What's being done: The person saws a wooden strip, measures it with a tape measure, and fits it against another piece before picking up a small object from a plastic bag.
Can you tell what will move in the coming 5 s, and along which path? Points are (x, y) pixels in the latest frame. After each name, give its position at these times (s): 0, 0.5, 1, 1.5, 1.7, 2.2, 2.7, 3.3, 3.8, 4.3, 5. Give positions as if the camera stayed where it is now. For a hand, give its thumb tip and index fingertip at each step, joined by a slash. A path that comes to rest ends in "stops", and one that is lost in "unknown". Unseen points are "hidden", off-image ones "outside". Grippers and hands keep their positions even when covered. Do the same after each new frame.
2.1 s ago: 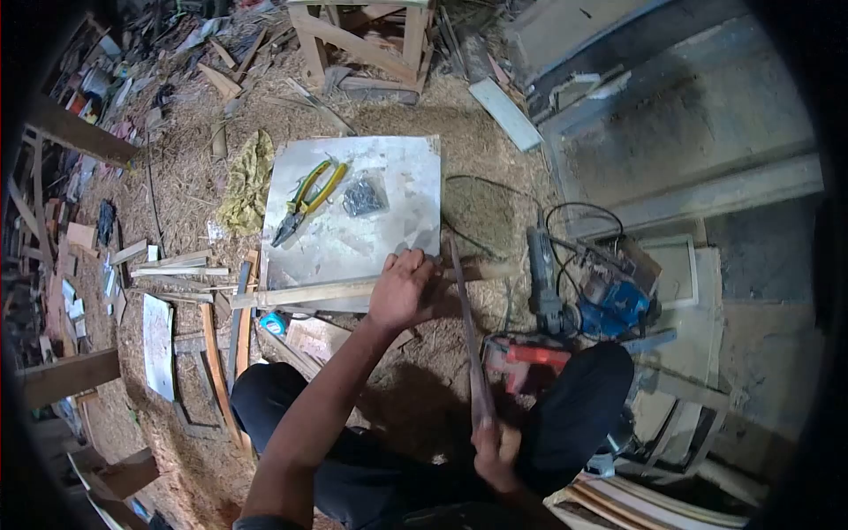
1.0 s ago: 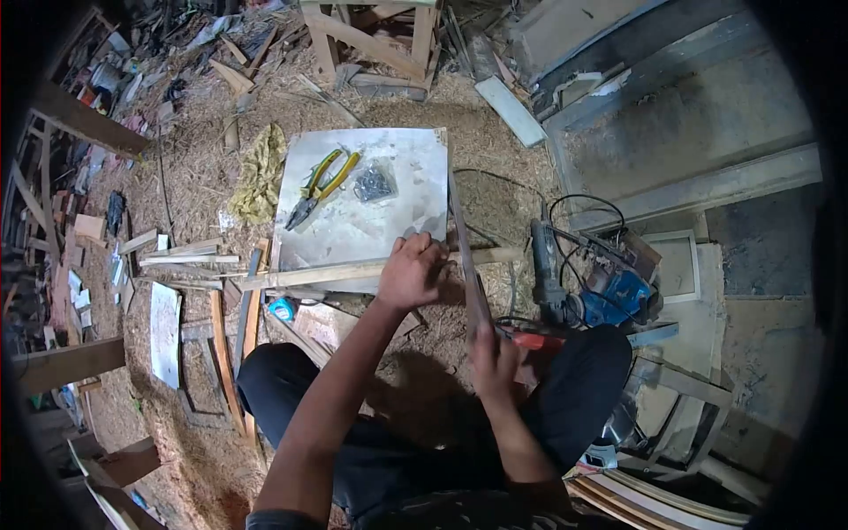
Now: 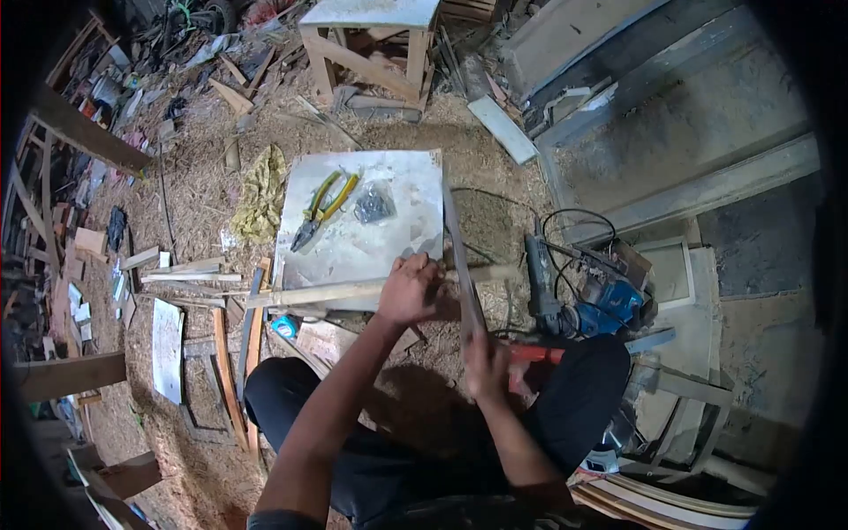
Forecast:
hand saw: (465, 278) (473, 331) (466, 302) (475, 332) (471, 349) (482, 347) (475, 335) (479, 307) (474, 302) (470, 260) (468, 265)
long pale wooden strip: (378, 288) (376, 287) (377, 284) (377, 281) (378, 283) (388, 262) (384, 268) (382, 261) stops
left hand: (441, 293)/(435, 275) (445, 285)/(439, 269) (441, 278)/(433, 262) (439, 282)/(437, 263) (444, 285)/(441, 267) (456, 280)/(462, 257) (447, 272)/(443, 258) (450, 269)/(447, 248) (449, 268)/(449, 245) (446, 278)/(449, 252) (441, 274)/(449, 248)
right hand: (471, 365)/(471, 353) (490, 383)/(481, 402) (472, 363)/(466, 378) (493, 396)/(489, 416) (475, 417)/(467, 434) (481, 416)/(471, 432) (483, 402)/(473, 418) (486, 377)/(475, 399) (483, 368)/(475, 379) (478, 330)/(471, 341) (477, 329)/(468, 347)

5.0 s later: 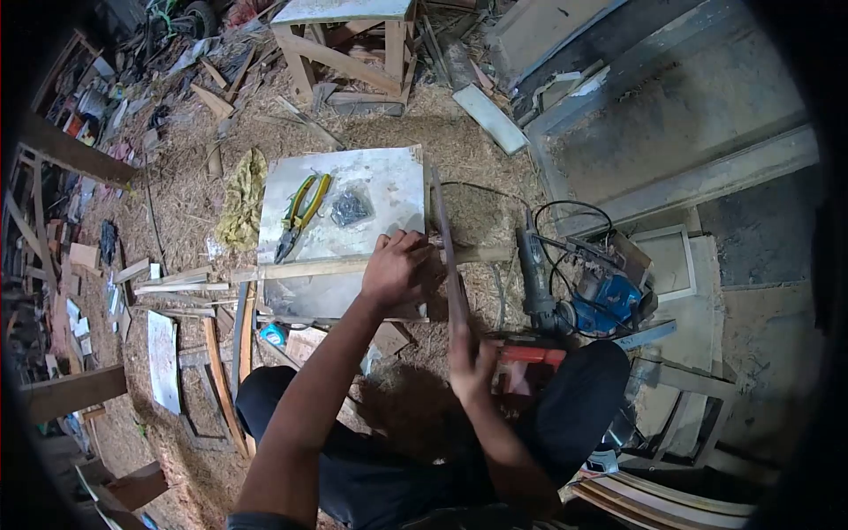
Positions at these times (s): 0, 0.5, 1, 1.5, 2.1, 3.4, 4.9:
hand saw: (452, 269) (460, 290) (455, 272) (457, 292) (463, 311) (460, 296) (465, 308)
right hand: (462, 337)/(455, 355) (472, 350)/(458, 348) (465, 331)/(453, 345) (463, 361)/(454, 350) (481, 375)/(470, 380) (475, 353)/(465, 327) (483, 373)/(476, 402)

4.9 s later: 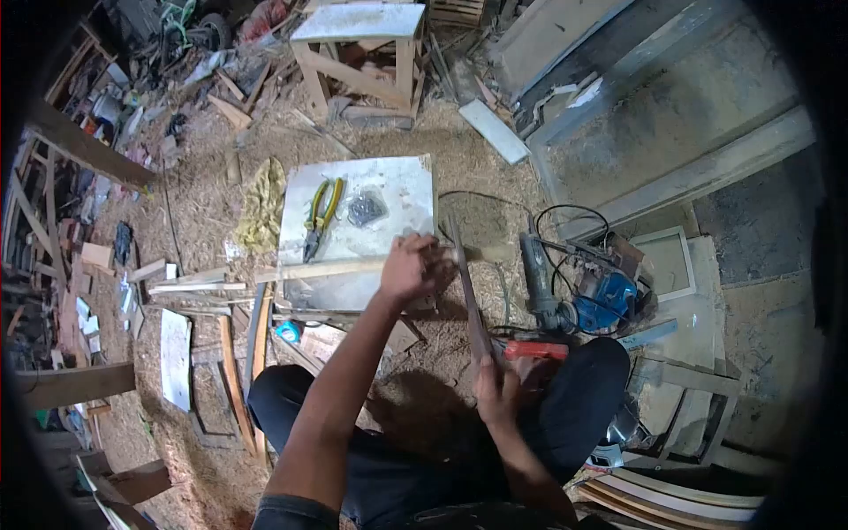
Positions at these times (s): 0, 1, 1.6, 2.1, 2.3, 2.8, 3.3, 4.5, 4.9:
hand saw: (470, 298) (463, 271) (484, 254) (455, 242) (447, 237) (377, 234) (369, 225) (370, 246) (370, 246)
long pale wooden strip: (376, 264) (371, 264) (365, 273) (332, 296) (316, 317) (305, 326) (294, 349) (289, 402) (273, 419)
left hand: (445, 273)/(444, 255) (427, 234)/(402, 208) (422, 240)/(409, 222) (412, 286)/(409, 266) (396, 288)/(392, 269) (330, 307)/(324, 290) (327, 326)/(322, 309) (321, 369)/(312, 357) (283, 358)/(280, 350)
right hand: (488, 357)/(482, 386) (465, 351)/(466, 336) (463, 288)/(469, 292) (451, 287)/(458, 286) (445, 280)/(455, 278) (372, 294)/(385, 280) (362, 297)/(359, 280) (334, 330)/(323, 327) (290, 341)/(283, 331)

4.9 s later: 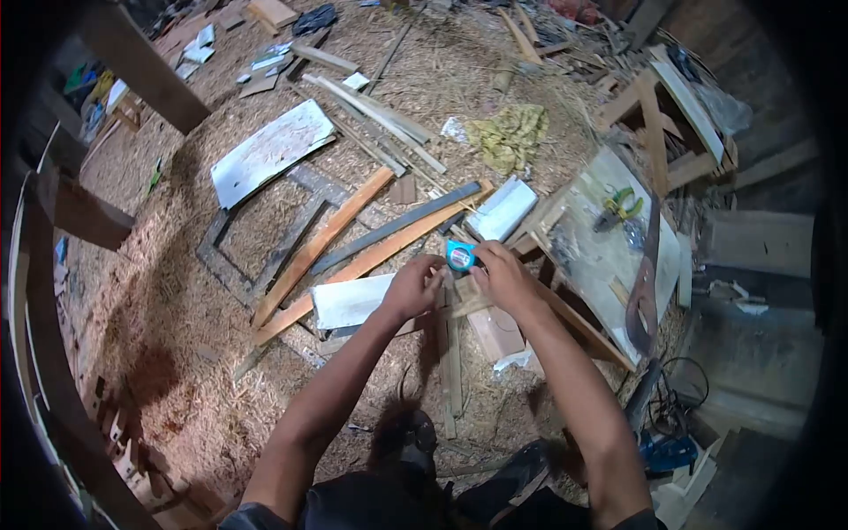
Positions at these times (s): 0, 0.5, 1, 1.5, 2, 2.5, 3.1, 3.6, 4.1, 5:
blue tape measure: (460, 256) (453, 266) (428, 348) (446, 371) (510, 313) (511, 309) (510, 322) (512, 321) stops
left hand: (445, 277)/(443, 266) (421, 267)/(435, 250) (403, 351)/(407, 336) (419, 381)/(417, 367) (325, 352)/(318, 345) (329, 350)/(320, 343) (325, 351)/(306, 338) (305, 342)/(300, 335) (306, 335)/(300, 328) (302, 345)/(301, 333)
right hand: (474, 271)/(475, 254) (459, 285)/(449, 253) (436, 366)/(423, 337) (441, 377)/(431, 371) (502, 326)/(521, 297) (500, 322)/(513, 294) (499, 333)/(510, 316) stops

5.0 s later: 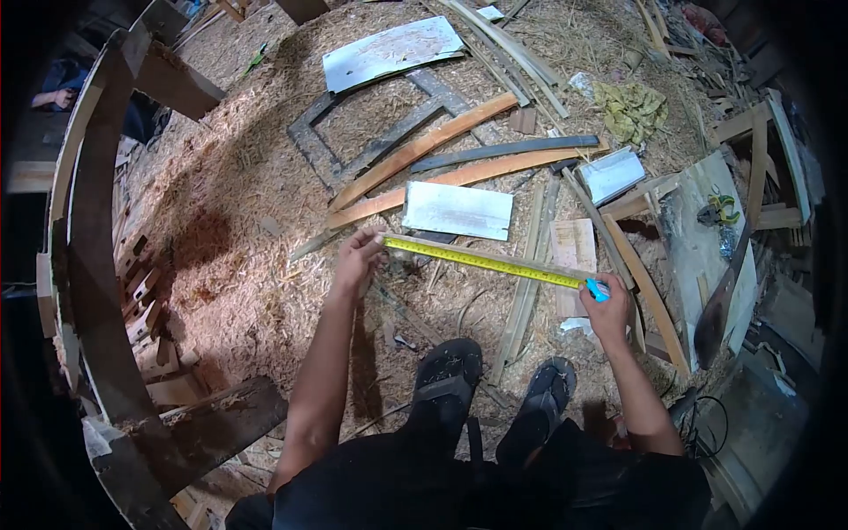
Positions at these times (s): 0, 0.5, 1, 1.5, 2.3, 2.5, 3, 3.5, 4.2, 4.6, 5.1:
left hand: (379, 237)/(382, 226) (368, 243)/(369, 233) (368, 240)/(367, 232) (369, 241)/(367, 234) (375, 236)/(374, 231) (376, 234)/(375, 230) (374, 234)/(372, 230) (373, 236)/(371, 231) (366, 239)/(365, 232) (368, 237)/(366, 227) (373, 230)/(372, 220)

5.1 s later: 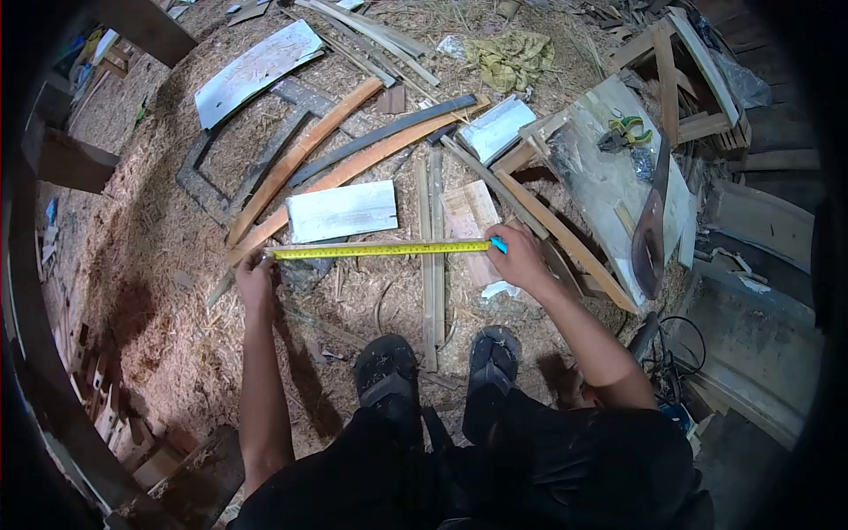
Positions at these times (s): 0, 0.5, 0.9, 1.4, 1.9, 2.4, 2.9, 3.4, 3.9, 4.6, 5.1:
long pale wooden strip: (382, 244) (382, 244) (382, 244) (382, 244) (384, 256) (393, 160) (425, 131) (400, 103) (371, 148) (380, 93) (339, 108)
blue tape measure: (498, 244) (497, 244) (501, 246) (483, 280) (475, 285) (467, 289) (460, 294) stops
small white rectangular board: (342, 211) (342, 211) (342, 211) (342, 211) (342, 211) (342, 211) (346, 210) (349, 219) (348, 230) (352, 248) (338, 218)
left hand: (270, 255)/(267, 245) (273, 257)/(265, 250) (272, 267)/(267, 263) (335, 282)/(336, 277) (347, 266)/(348, 243) (385, 233)/(393, 230) (355, 238)/(356, 186) (344, 226)/(346, 214) (320, 232)/(322, 219) (350, 244)/(371, 249) (336, 231)/(335, 219)
right hand: (489, 249)/(489, 239) (492, 244)/(495, 230) (496, 249)/(497, 234) (475, 281)/(473, 270) (451, 284)/(451, 277) (397, 280)/(392, 268) (425, 229)/(424, 222) (400, 172)/(399, 157) (379, 231)/(395, 207) (386, 207)/(389, 183) (365, 201)/(366, 192)

